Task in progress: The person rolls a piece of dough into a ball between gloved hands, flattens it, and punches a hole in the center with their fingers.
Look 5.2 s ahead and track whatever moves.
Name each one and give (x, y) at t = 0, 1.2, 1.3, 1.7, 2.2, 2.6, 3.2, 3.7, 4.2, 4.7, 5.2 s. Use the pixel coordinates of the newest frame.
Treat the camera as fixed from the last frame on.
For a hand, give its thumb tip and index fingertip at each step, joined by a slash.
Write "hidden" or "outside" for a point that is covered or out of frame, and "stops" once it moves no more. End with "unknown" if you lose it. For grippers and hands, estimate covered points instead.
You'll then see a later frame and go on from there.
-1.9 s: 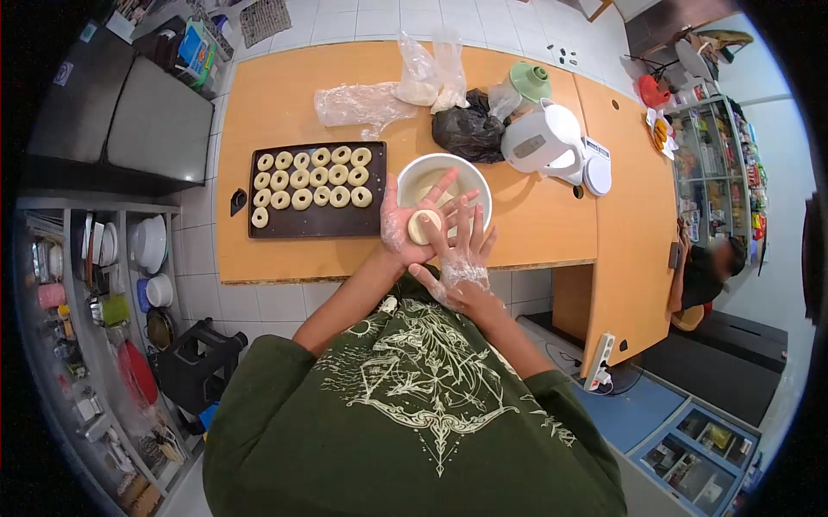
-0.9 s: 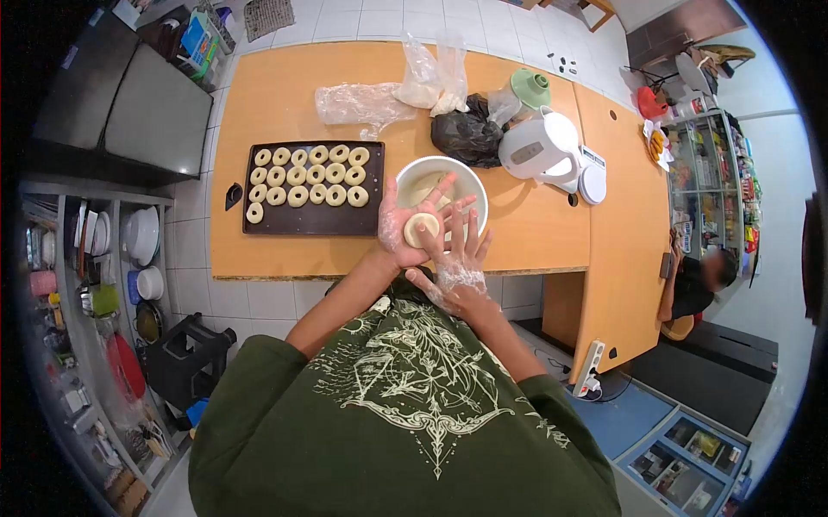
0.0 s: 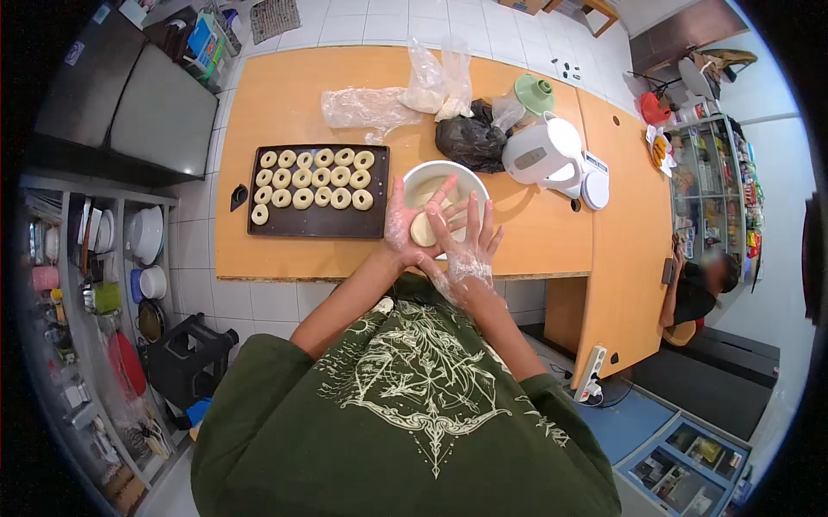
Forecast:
round piece of dough: (426, 229) (416, 224) (416, 229) (414, 235) (417, 233) (417, 232) (434, 226) (445, 229) (439, 218) (447, 221) (452, 226)
left hand: (393, 176)/(458, 181) (377, 170)/(449, 167) (378, 175)/(448, 175) (377, 181)/(445, 179) (376, 182)/(446, 178) unknown

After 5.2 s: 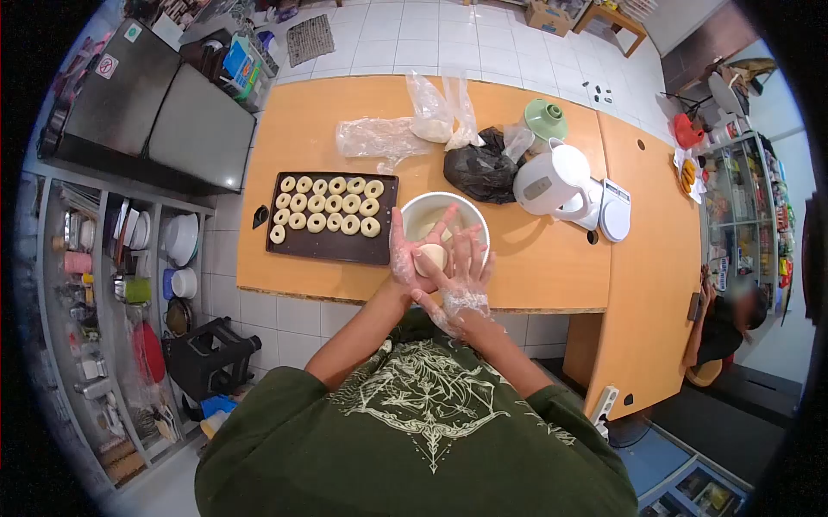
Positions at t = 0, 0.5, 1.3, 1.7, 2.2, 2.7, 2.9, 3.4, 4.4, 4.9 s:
round piece of dough: (431, 260) (425, 250) (429, 253) (431, 257) (430, 265) (427, 253) (428, 260) (426, 253) (441, 239) (439, 246)
left hand: (390, 210)/(458, 207) (383, 203)/(453, 192) (385, 204)/(456, 197) (390, 203)/(461, 200) (389, 211)/(457, 205) (381, 207)/(446, 196) (379, 212)/(443, 200) (378, 204)/(443, 191) (429, 239)/(441, 236) (433, 251)/(439, 247)
right hand: (414, 294)/(417, 256) (422, 293)/(429, 252) (430, 294)/(436, 257) (423, 301)/(437, 251) (425, 307)/(435, 260) (423, 302)/(433, 250) (425, 303)/(431, 256) (423, 298)/(428, 248) (440, 249)/(439, 238) (451, 249)/(434, 239)

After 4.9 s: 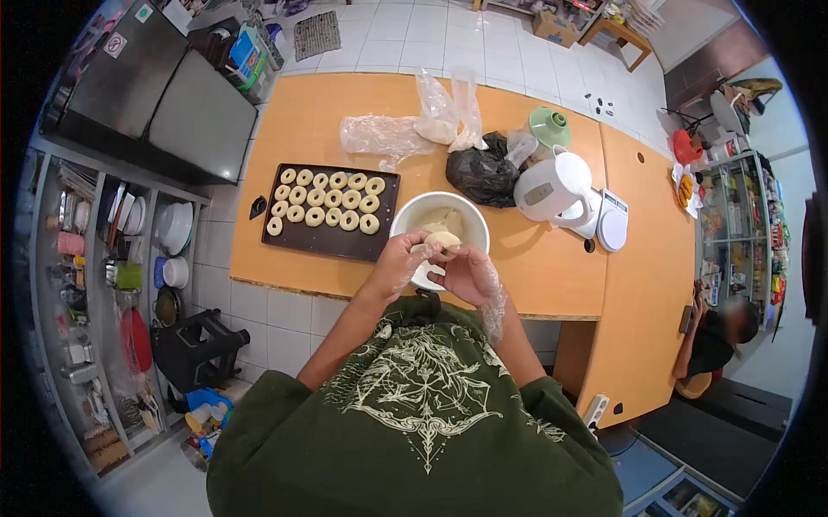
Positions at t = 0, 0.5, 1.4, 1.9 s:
right hand: (454, 247)/(437, 236) (457, 241)/(440, 233) (447, 241)/(435, 237) (435, 242)/(438, 233)

